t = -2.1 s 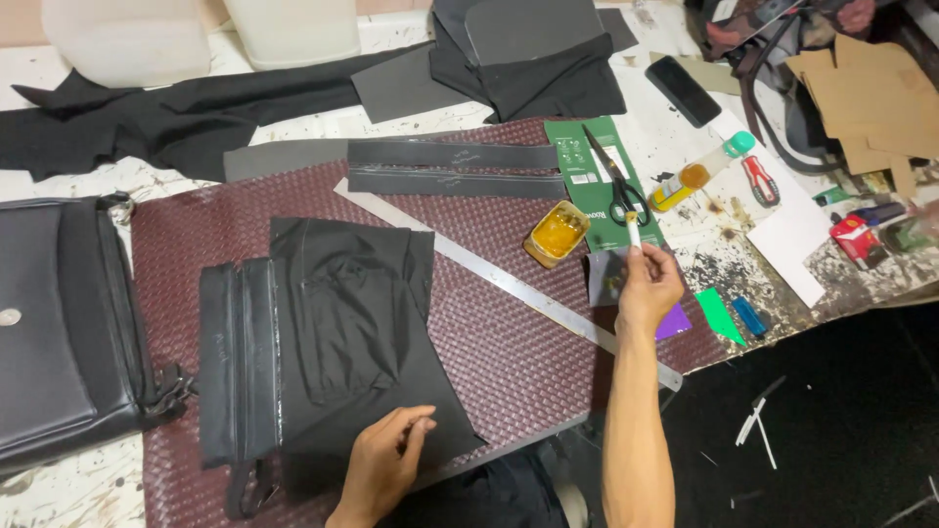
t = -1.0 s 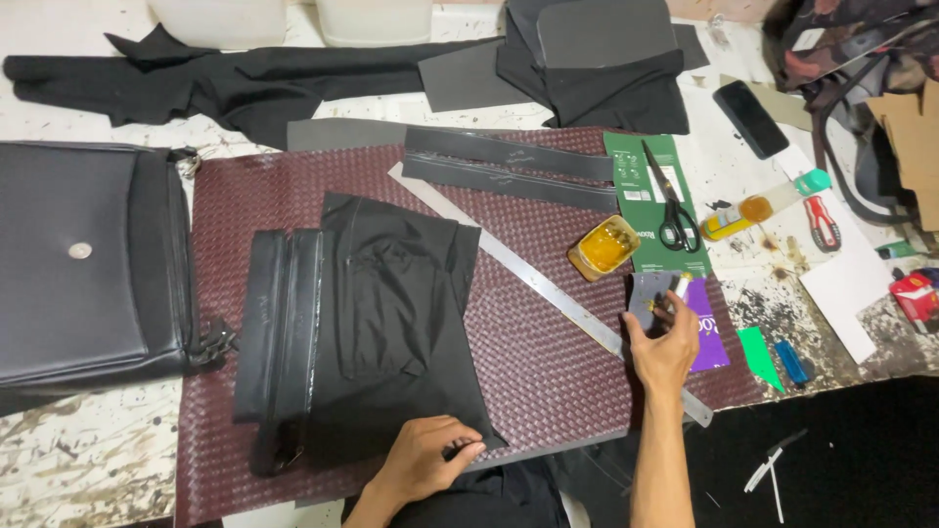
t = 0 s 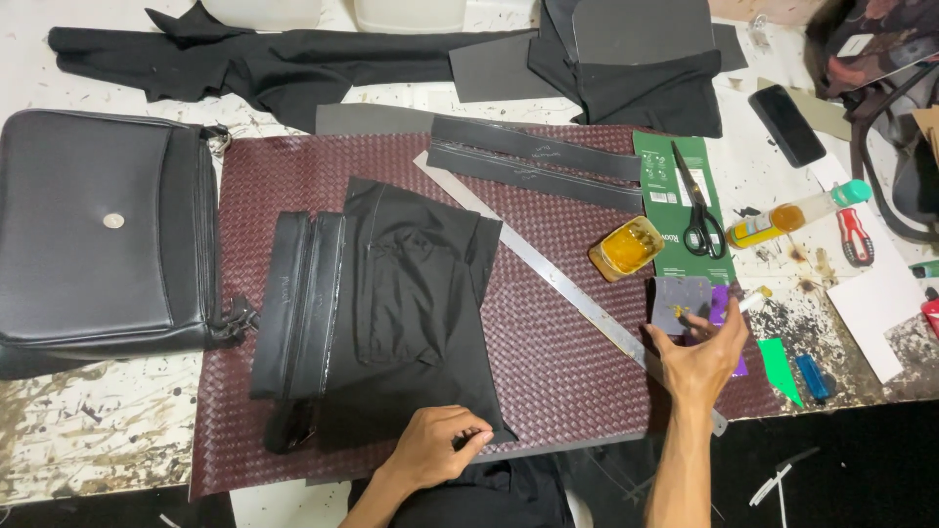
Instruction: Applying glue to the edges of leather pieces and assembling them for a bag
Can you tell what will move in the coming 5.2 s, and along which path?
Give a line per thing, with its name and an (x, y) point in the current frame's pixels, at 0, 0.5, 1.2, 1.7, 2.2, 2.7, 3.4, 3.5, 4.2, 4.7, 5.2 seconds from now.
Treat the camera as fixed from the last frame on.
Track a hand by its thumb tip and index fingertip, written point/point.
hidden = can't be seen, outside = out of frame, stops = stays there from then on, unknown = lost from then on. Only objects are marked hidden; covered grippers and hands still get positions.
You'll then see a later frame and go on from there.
white glue brush: (751, 301) (714, 303) (715, 293) (773, 310) (751, 302) (702, 333) (636, 325) (634, 321) (634, 308) stops
glue-stained grey leather scrap: (681, 302) (675, 303) (674, 301) (682, 305) (648, 328) (643, 332) (652, 337) stops
black zippered panel with lining: (387, 314) (387, 314) (387, 314) (387, 314) (387, 314) (390, 322) (378, 311) (373, 285) (302, 125) outside (278, 30)
left hand: (488, 434)/(488, 435) (488, 435)/(487, 437) (480, 429)/(479, 435) (477, 428)/(475, 436) (438, 412)/(438, 406) (296, 314)/(256, 278) (285, 263)/(277, 256) (269, 231)/(261, 222) unknown
right hand: (650, 323)/(734, 298) (648, 331)/(696, 301) (650, 327)/(701, 293) (702, 323)/(757, 305) (674, 330)/(736, 299) (632, 347)/(694, 331) (580, 352)/(624, 330) (579, 350)/(621, 325) (582, 337)/(620, 311) stops

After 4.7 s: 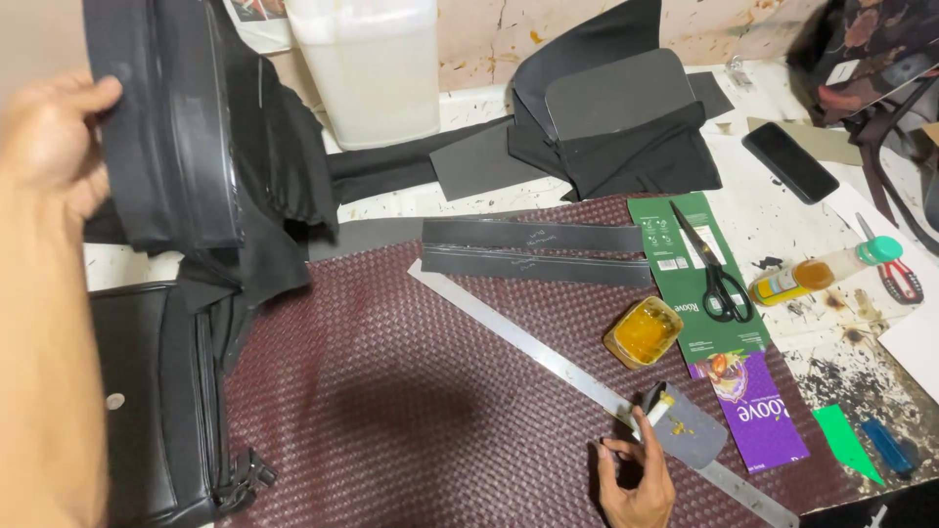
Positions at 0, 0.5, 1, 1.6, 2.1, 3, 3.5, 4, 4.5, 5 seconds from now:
white glue brush: (654, 414) (651, 411) (654, 411) (653, 410) (651, 411) (624, 420) (661, 421) (686, 427) (629, 429) (620, 442)
black zippered panel with lining: (205, 147) (255, 181) (287, 226) (286, 236) stops
rounded grey panel with black fabric: (625, 123) (625, 123) (625, 123) (625, 123) (625, 123) (626, 115) (659, 64) (451, 445) (456, 481) (466, 481)
left hand: (115, 86)/(127, 86) (215, 151)/(209, 130) (263, 228)/(255, 216) (418, 278)/(397, 248) (420, 275)/(426, 249) (617, 123)/(594, 137) outside outside (352, 520)/(321, 495) (377, 494)/(352, 469)
right hand: (602, 444)/(639, 416) (602, 443)/(639, 413) (604, 443)/(642, 414) (604, 444)/(641, 413) (603, 444)/(639, 414) (602, 464)/(618, 430) (620, 460)/(651, 423) (646, 465)/(680, 436) (571, 484)/(621, 433) (573, 491)/(614, 448)

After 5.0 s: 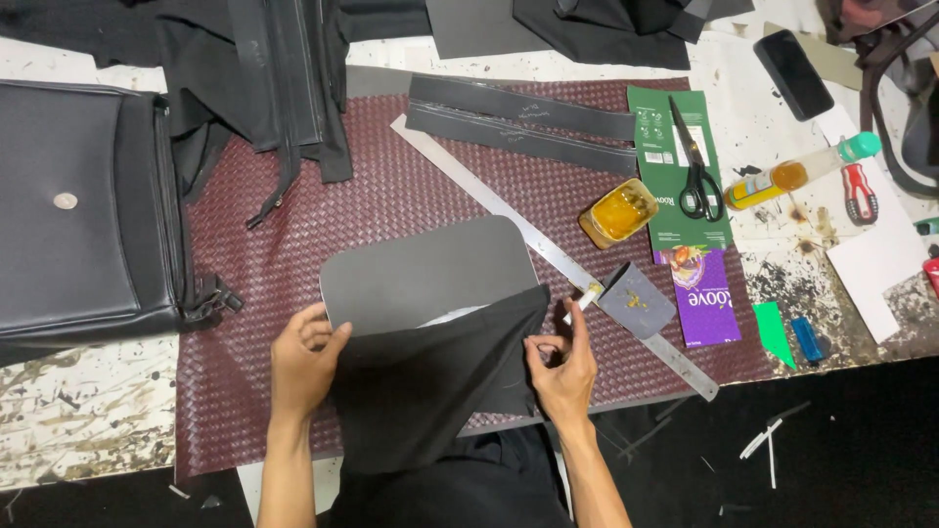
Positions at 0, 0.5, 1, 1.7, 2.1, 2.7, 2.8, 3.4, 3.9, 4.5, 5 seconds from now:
white glue brush: (584, 301) (612, 302) (608, 298) (615, 306) (618, 302) (611, 298) (610, 298) (607, 305) (673, 245) (625, 195) (642, 194)
rounded grey panel with black fabric: (433, 334) (427, 325) (437, 323) (431, 336) (291, 231) (383, 307) (383, 304) (405, 282) (398, 278) (413, 257) (427, 249)
left hand: (346, 328)/(323, 306) (336, 313)/(316, 293) (388, 276)/(369, 230) (391, 274)/(385, 255) (222, 349)/(185, 327) (403, 386)/(413, 394) (395, 381)/(419, 370) (467, 396)/(474, 377) (398, 369)/(387, 348) (445, 388)/(434, 327) (447, 373)/(443, 310)
right hand: (533, 342)/(578, 305) (561, 335)/(612, 304) (555, 332)/(606, 299) (566, 334)/(616, 304) (570, 333)/(614, 303) (565, 329)/(607, 298) (566, 329)/(607, 298) (582, 328)/(606, 306) (680, 247)/(688, 238) (625, 191)/(633, 183) (652, 192)/(655, 183)

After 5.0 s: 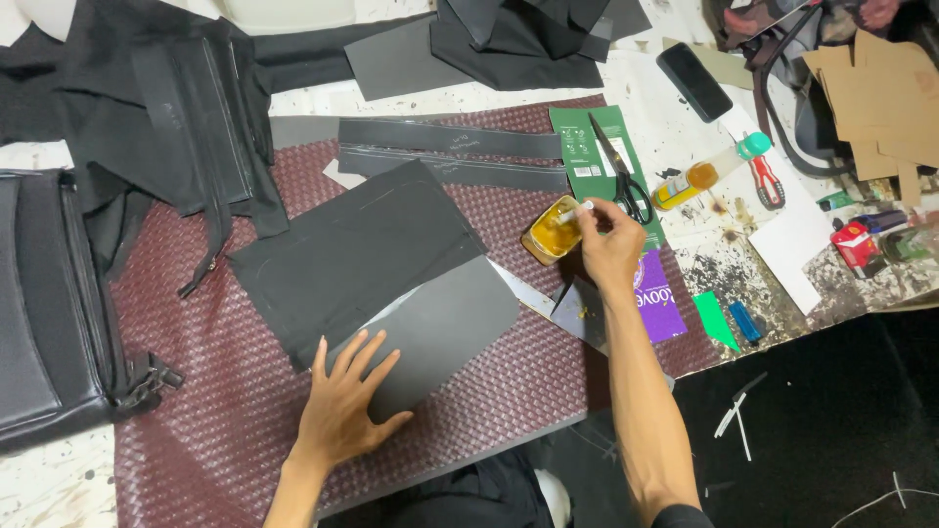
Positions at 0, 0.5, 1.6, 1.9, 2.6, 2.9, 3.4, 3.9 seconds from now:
white glue brush: (574, 213) (590, 234) (507, 231) (487, 226) (482, 225) (479, 226) (470, 230) (461, 238)
left hand: (411, 416)/(398, 353) (411, 415)/(397, 355) (410, 408)/(405, 391) stops
right hand: (582, 210)/(584, 201) (597, 229)/(601, 225) (519, 230)/(526, 224) (491, 221)/(497, 221) (486, 219)/(492, 222) (481, 220)/(487, 222) (473, 223)/(478, 227) (461, 232)/(468, 236)

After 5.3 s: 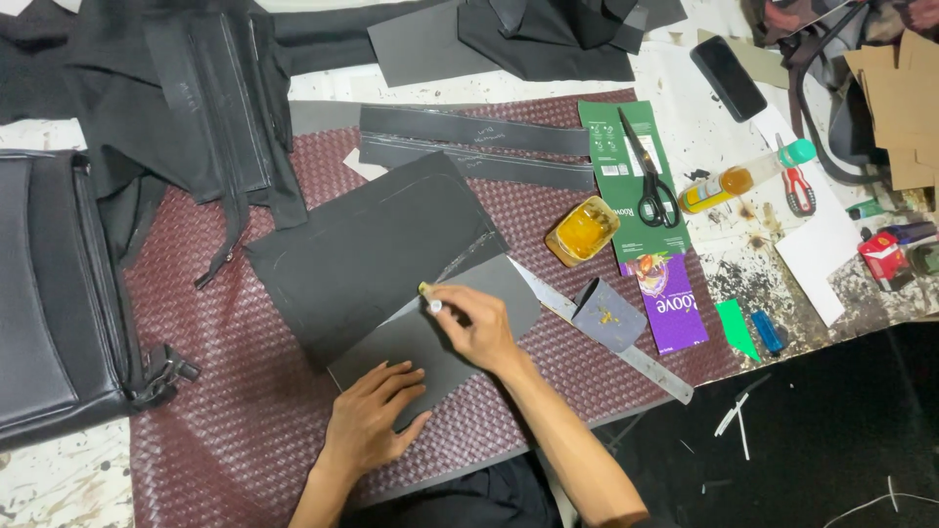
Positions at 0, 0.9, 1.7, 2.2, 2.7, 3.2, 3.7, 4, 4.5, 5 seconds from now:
white glue brush: (430, 298) (602, 223) (576, 284) (450, 260) (427, 273) (397, 299) (440, 316) (611, 219) (590, 207) (604, 211)
rounded grey panel with black fabric: (393, 282) (391, 281) (382, 288) stops
left hand: (430, 409)/(423, 389) (430, 408)/(427, 391) (444, 406)/(442, 396) (420, 414)/(415, 398) (417, 412)/(413, 398) (417, 415)/(412, 397) (427, 428)/(411, 400) (403, 442)/(393, 414) (396, 437)/(385, 417) (395, 436)/(385, 416)
right hand: (432, 308)/(429, 297) (604, 222)/(605, 215) (578, 279)/(583, 278) (454, 254)/(463, 259) (428, 268)/(439, 270) (397, 296)/(406, 297) (449, 319)/(454, 306) (616, 217)/(626, 208) (589, 207)/(591, 197) (616, 207)/(620, 209)

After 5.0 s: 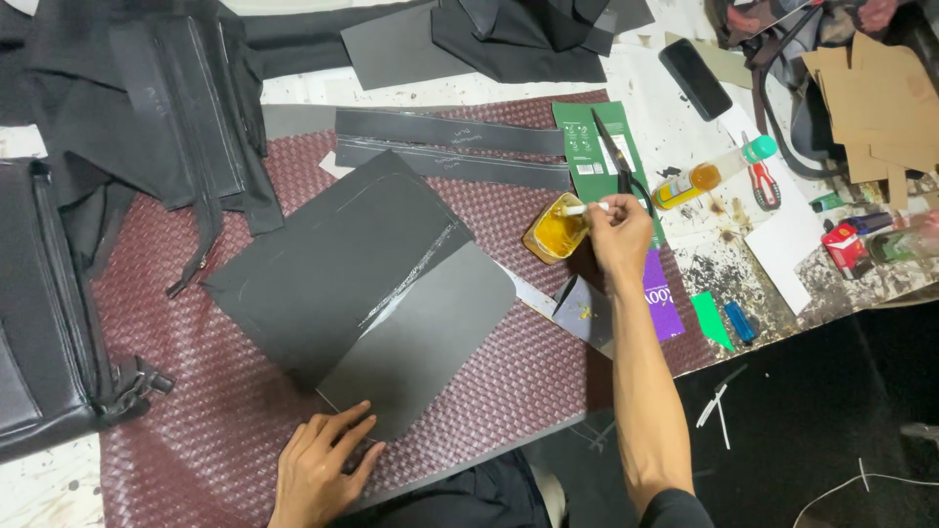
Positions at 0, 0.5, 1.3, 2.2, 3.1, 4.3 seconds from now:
white glue brush: (582, 210) (539, 313) (381, 303) (339, 348) (301, 374) (560, 209)
left hand: (382, 440)/(372, 420) (392, 436)/(378, 417) (379, 437)/(368, 416) (377, 436)/(365, 418) (376, 436)/(362, 420) (401, 453)/(389, 423)
right hand: (593, 205)/(598, 208) (546, 316)/(551, 299) (388, 301)/(398, 291) (340, 354)/(343, 333) (300, 376)/(307, 365) (559, 207)/(566, 203)

